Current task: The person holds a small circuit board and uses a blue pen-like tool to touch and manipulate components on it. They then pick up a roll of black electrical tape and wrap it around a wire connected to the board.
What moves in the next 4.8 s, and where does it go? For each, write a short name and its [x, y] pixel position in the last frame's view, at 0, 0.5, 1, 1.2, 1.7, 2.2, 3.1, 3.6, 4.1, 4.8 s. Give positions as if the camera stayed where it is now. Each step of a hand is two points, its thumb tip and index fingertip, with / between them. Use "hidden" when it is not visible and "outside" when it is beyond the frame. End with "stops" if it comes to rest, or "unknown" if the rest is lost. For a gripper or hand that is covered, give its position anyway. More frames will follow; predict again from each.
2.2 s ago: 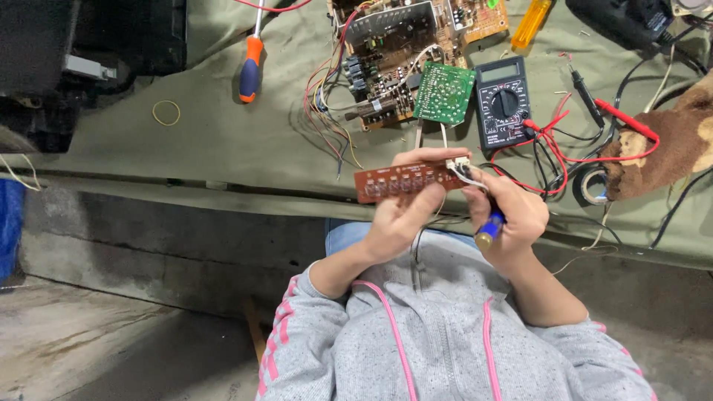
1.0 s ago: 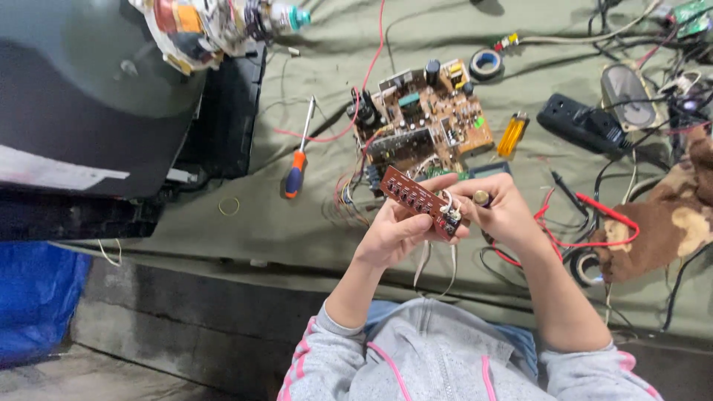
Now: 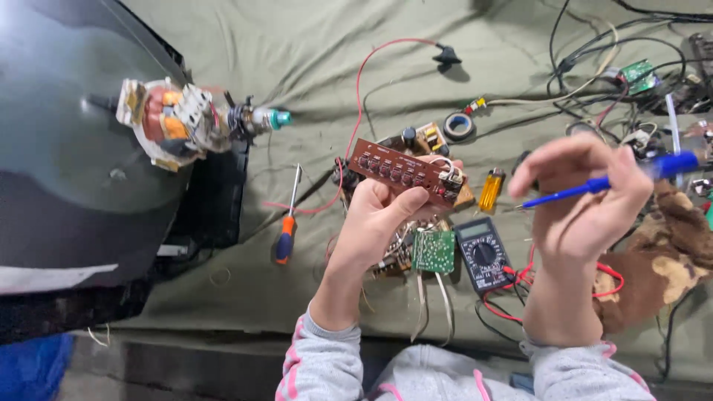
small brown circuit board with buttons and white wires: [404, 174] [400, 167] [388, 156] [388, 160] [396, 152] [403, 139] [397, 142] [411, 141] [417, 145] [395, 165]
blue pen-like tester screwdriver: [602, 183] [536, 207] [514, 199] [523, 195] [532, 180] [532, 184] [524, 182] [522, 189] [518, 193] [531, 170]
left hand: [428, 190]/[444, 163] [425, 187]/[433, 157] [409, 174]/[418, 140] [416, 183]/[417, 138] [420, 174]/[421, 131] [429, 161]/[432, 123] [416, 162]/[424, 131] [417, 154]/[436, 128] [416, 146]/[439, 135] [433, 191]/[412, 149]
right hand: [618, 148]/[536, 162] [491, 185]/[485, 186] [476, 173]/[476, 179] [487, 175]/[481, 176] [496, 166]/[487, 166] [483, 176]/[483, 169] [477, 172]/[477, 177] [480, 169]/[478, 170] [483, 170]/[482, 174] [497, 154]/[489, 173]

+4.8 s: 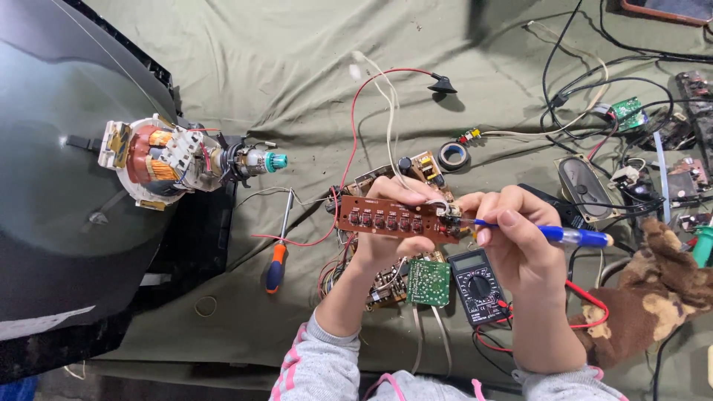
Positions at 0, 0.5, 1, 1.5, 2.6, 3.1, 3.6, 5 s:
small brown circuit board with buttons and white wires: [398, 219] [394, 223] [396, 225] [397, 218] [403, 200] [405, 201] [407, 204] [412, 219]
blue pen-like tester screwdriver: [537, 232] [521, 218] [518, 217] [520, 221] [529, 214] [528, 214] [530, 216] [509, 251]
left hand: [438, 249]/[416, 204] [434, 256]/[418, 211] [441, 256]/[422, 211] [441, 247]/[423, 207] [440, 228]/[427, 188] [444, 228]/[429, 188] [446, 224]/[427, 186] [445, 220]/[421, 190]
right hand: [502, 213]/[493, 229] [489, 210]/[482, 225] [486, 205]/[478, 221] [486, 206]/[478, 222] [496, 194]/[486, 208] [496, 194]/[486, 208] [499, 197]/[490, 209] [474, 216]/[471, 222]

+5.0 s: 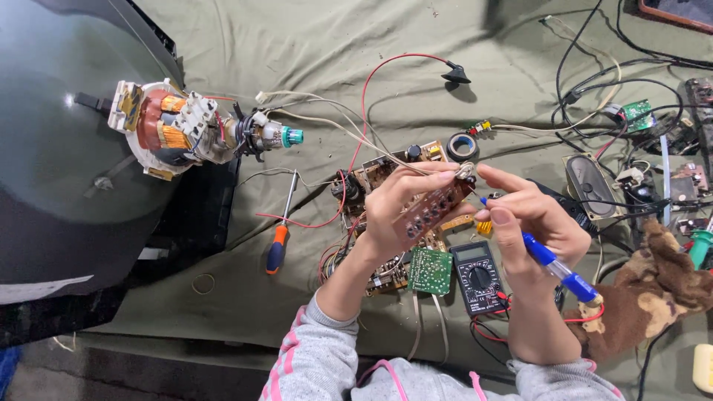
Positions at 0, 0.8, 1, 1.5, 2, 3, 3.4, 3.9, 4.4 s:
small brown circuit board with buttons and white wires: [433, 208] [438, 214] [434, 214] [434, 211] [424, 198] [457, 214] [451, 214] [448, 213] [425, 175]
blue pen-like tester screwdriver: [533, 245] [526, 239] [527, 240] [535, 233] [583, 240] [545, 211] [557, 203] [560, 208] [570, 206]
left hand: [466, 211]/[447, 178] [466, 207]/[458, 180] [465, 210]/[455, 180] [467, 210]/[457, 180] [462, 215]/[441, 174] [478, 210]/[476, 184] [477, 214]/[470, 185] [477, 221]/[471, 187] [452, 203]/[454, 166]
right hand: [499, 208]/[494, 214] [483, 196]/[487, 206] [482, 197]/[485, 204] [490, 195]/[497, 204] [580, 209]/[533, 212] [481, 183]/[486, 181] [484, 185]/[493, 187] [484, 195]/[497, 194] [508, 187]/[504, 177]

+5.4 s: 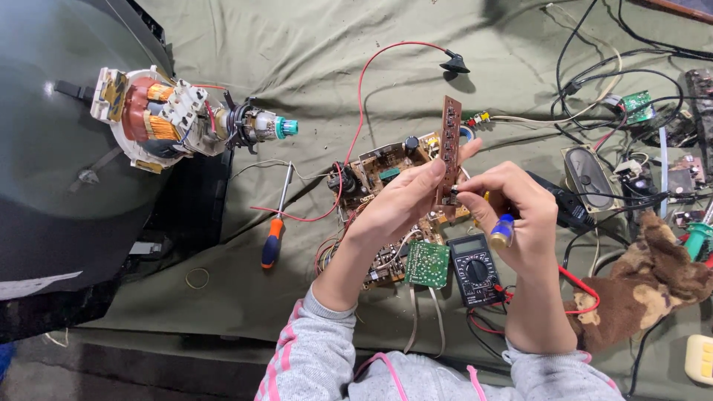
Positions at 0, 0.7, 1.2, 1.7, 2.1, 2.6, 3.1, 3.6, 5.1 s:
small brown circuit board with buttons and white wires: [450, 154] [450, 156] [452, 156] [442, 172] [453, 203] [457, 202] [455, 202] [462, 201] [417, 182]
blue pen-like tester screwdriver: [504, 226] [498, 224] [522, 216] [540, 177] [560, 190] [560, 194] [559, 199] [566, 202] [551, 244]
left hand: [439, 162]/[478, 145] [442, 167]/[476, 155] [437, 165]/[480, 161] [465, 195]/[477, 157] [486, 223]/[486, 176] [491, 223]/[493, 177] [487, 224]/[487, 177] [493, 225]/[494, 176] [444, 199]/[441, 153]
right hand: [460, 192]/[461, 189] [462, 186]/[460, 191] [472, 183]/[471, 182] [505, 181]/[485, 158] [515, 194]/[500, 175] [511, 193]/[511, 183] [514, 197]/[511, 182] [516, 191]/[512, 182] [517, 212]/[524, 208]

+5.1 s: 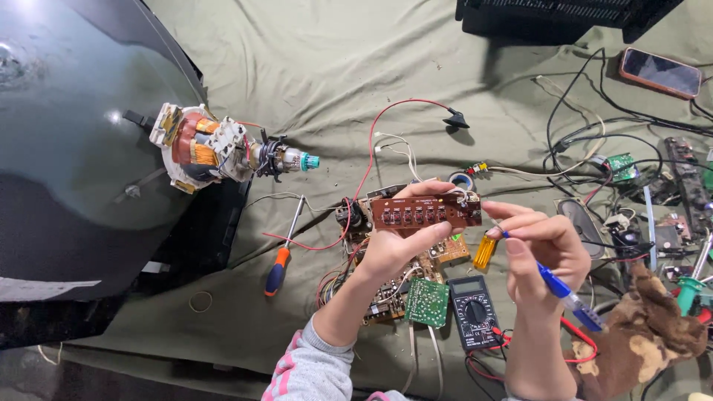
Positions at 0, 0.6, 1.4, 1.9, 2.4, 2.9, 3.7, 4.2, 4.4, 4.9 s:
small brown circuit board with buttons and white wires: [426, 213] [431, 214] [432, 222] stops
blue pen-like tester screwdriver: [544, 272] [538, 272] [521, 285] [512, 288] [506, 289] [510, 286] [496, 287] [496, 289] [497, 289] [491, 288]
left hand: [449, 228]/[447, 189] [453, 228]/[453, 192] [464, 232]/[456, 189] [465, 237]/[456, 195] [464, 235]/[453, 195] [463, 236]/[453, 192] [470, 237]/[457, 197] [463, 237]/[455, 193] [467, 237]/[455, 195] [461, 237]/[450, 193]
right hand: [513, 242]/[519, 240] [502, 238]/[508, 248] [482, 239]/[490, 247] [477, 244]/[483, 251] [473, 238]/[479, 247] [475, 237]/[482, 246] [471, 235]/[476, 246] stops

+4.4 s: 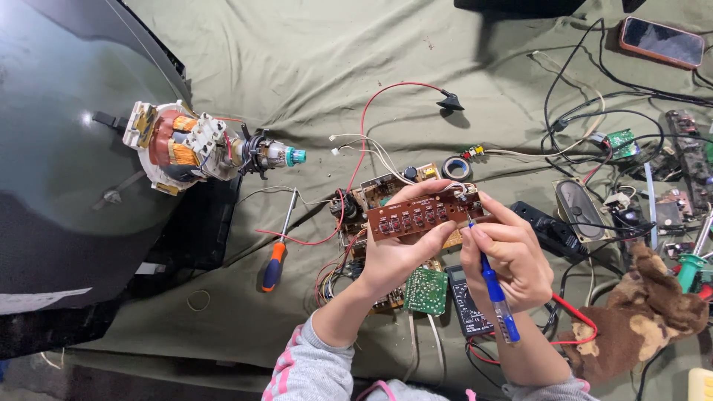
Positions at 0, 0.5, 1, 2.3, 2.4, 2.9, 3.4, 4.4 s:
blue pen-like tester screwdriver: [490, 278] [484, 277] [480, 275] [517, 274] [535, 265] [535, 272] [540, 264] [543, 261]
left hand: [458, 226]/[445, 182] [451, 226]/[439, 180] [451, 225]/[439, 180] [448, 228]/[446, 182] [442, 224]/[447, 183] [439, 237]/[450, 193] [438, 247]/[460, 209] [436, 233]/[448, 195]
right hand: [464, 224]/[468, 236] [459, 225]/[463, 237] [455, 223]/[460, 232] [478, 230]/[481, 240] [502, 231]/[511, 235] [488, 249]/[496, 252] [491, 246]/[497, 253] [498, 234]/[511, 241]

